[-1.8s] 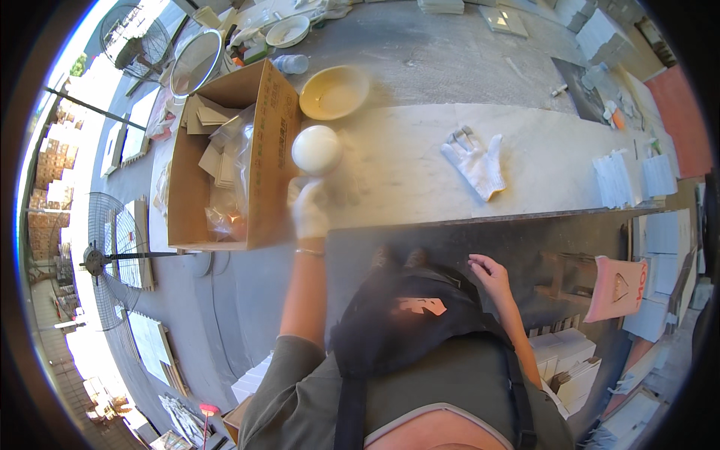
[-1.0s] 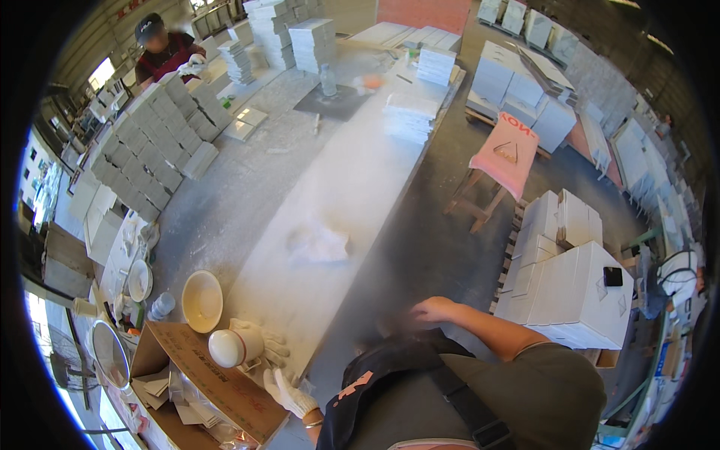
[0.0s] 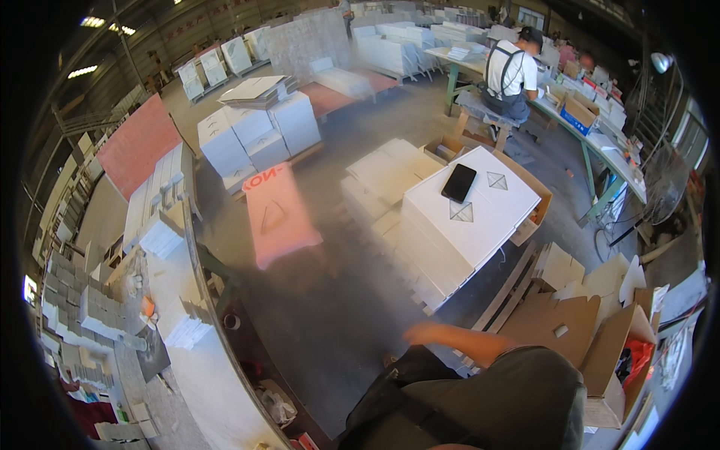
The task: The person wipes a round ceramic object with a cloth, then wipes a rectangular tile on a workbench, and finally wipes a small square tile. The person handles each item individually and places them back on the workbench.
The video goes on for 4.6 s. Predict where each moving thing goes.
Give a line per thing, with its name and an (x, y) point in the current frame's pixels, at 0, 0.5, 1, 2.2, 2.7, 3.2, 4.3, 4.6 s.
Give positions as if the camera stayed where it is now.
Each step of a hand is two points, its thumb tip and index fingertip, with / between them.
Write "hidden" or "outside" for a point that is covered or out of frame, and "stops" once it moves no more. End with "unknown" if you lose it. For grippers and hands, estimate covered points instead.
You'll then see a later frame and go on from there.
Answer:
white knit work glove: outside (238, 445) (254, 315) (248, 239) (236, 249) (231, 243) (227, 253) (229, 241)
left hand: (265, 443)/(248, 448) (232, 434)/(230, 435) (240, 322)/(249, 326) (231, 253)/(234, 252) (223, 257)/(229, 260) (230, 246)/(234, 255) (230, 253)/(230, 265) (232, 248)/(230, 263)
right hand: (410, 346)/(403, 340) (421, 339)/(417, 333) (310, 301)/(306, 290) (249, 235)/(247, 237) (244, 239)/(242, 241) (222, 246)/(230, 245) (244, 259)/(246, 261) (232, 257)/(236, 264)

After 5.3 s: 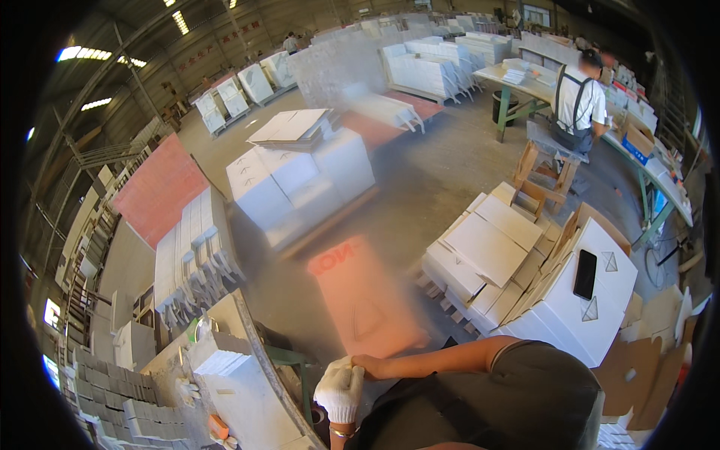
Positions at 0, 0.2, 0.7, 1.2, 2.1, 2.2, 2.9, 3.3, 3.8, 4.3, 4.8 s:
white knit work glove: (341, 366) (332, 374) (317, 362) (345, 377) hidden hidden (328, 373) (332, 366) (346, 383) (341, 400) (330, 378)
left hand: (359, 367)/(353, 375) (372, 372)/(362, 382) (363, 374)/(356, 380) (354, 388)/(341, 395) (362, 379)/(360, 383) (364, 380)/(360, 383) (358, 383)/(347, 391) (377, 383)/(371, 390) (355, 391)/(342, 403) (329, 385)/(336, 395) (349, 377)/(351, 387)
right hand: (347, 376)/(343, 373) (349, 372)/(343, 372) (304, 378)/(301, 382) (348, 401)/(345, 400) (352, 400)/(349, 396) (349, 400)/(347, 396) (303, 363)/(302, 372) (313, 380)/(306, 383) (334, 403)/(340, 394) (339, 417)/(335, 412) (335, 412)/(337, 401)

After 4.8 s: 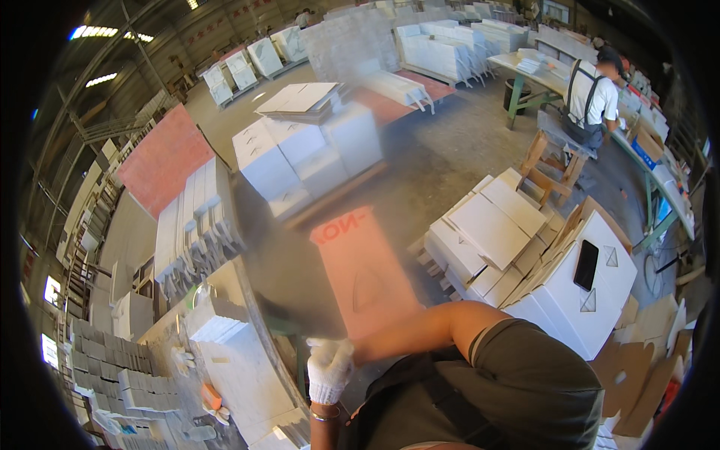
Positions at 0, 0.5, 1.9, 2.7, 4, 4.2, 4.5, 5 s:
white knit work glove: (327, 348) (329, 351) (342, 360) (346, 366) (348, 366) (348, 360) (349, 364) (357, 380)
left hand: (347, 347)/(348, 358) (291, 367)/(289, 360) (312, 372)/(306, 357) (334, 347)/(330, 344) (328, 337)/(330, 334) (347, 345)/(336, 346) (363, 353)/(340, 358) (361, 359)/(359, 364)
right hand: (330, 385)/(332, 374) (309, 379)/(319, 366) (324, 387)/(315, 373) (350, 397)/(338, 384) (353, 398)/(336, 384) (347, 387)/(333, 371) (344, 387)/(334, 371) (339, 393)/(333, 379)

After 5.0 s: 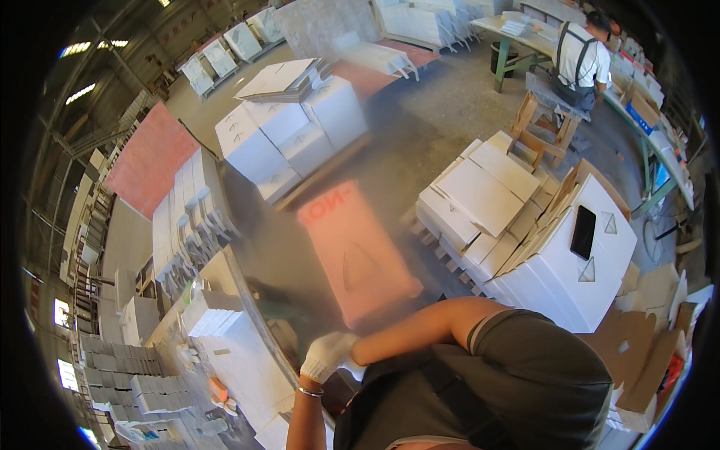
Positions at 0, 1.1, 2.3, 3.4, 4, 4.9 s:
white knit work glove: (352, 360) (329, 325) (320, 318) (303, 301) (309, 297) (320, 319)
left hand: (352, 340)/(352, 344) (367, 328)/(356, 335) (353, 329)/(353, 347) (320, 320)/(332, 317) (357, 318)/(358, 325) (353, 329)/(351, 325)
right hand: (337, 374)/(331, 360) (323, 352)/(330, 342) (307, 342)/(300, 328) (289, 266)/(269, 290) (295, 256)/(274, 287) (321, 338)/(298, 331)

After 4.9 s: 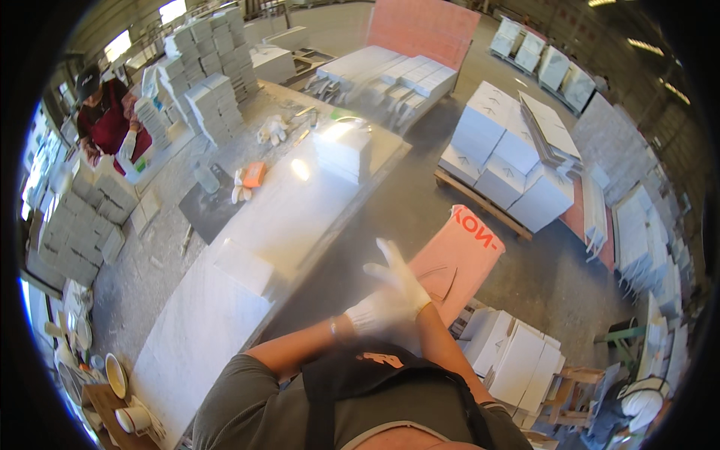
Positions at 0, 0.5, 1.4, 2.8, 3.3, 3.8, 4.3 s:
white knit work glove: (399, 279) (384, 293) (369, 309) (373, 275) (471, 295) (460, 314) (454, 307)
left hand: (408, 317)/(407, 313) (391, 313)/(387, 306) (389, 319)/(385, 311) (389, 288)/(385, 289) (359, 232)/(356, 236) (359, 279)/(357, 278) (348, 287)/(346, 285)
right hand: (375, 283)/(371, 256) (356, 304)/(358, 291) (335, 309)/(335, 300) (354, 276)/(348, 277) (455, 279)/(455, 287) (447, 301)/(448, 311) (443, 300)/(446, 305)

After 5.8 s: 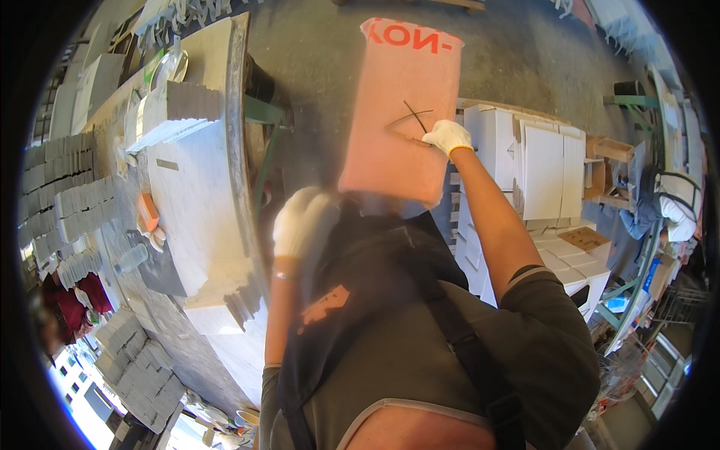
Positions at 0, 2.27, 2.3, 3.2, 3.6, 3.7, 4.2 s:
white knit work glove: (448, 137) (692, 312) (692, 307) (667, 230) (659, 248) (661, 254) (657, 366)

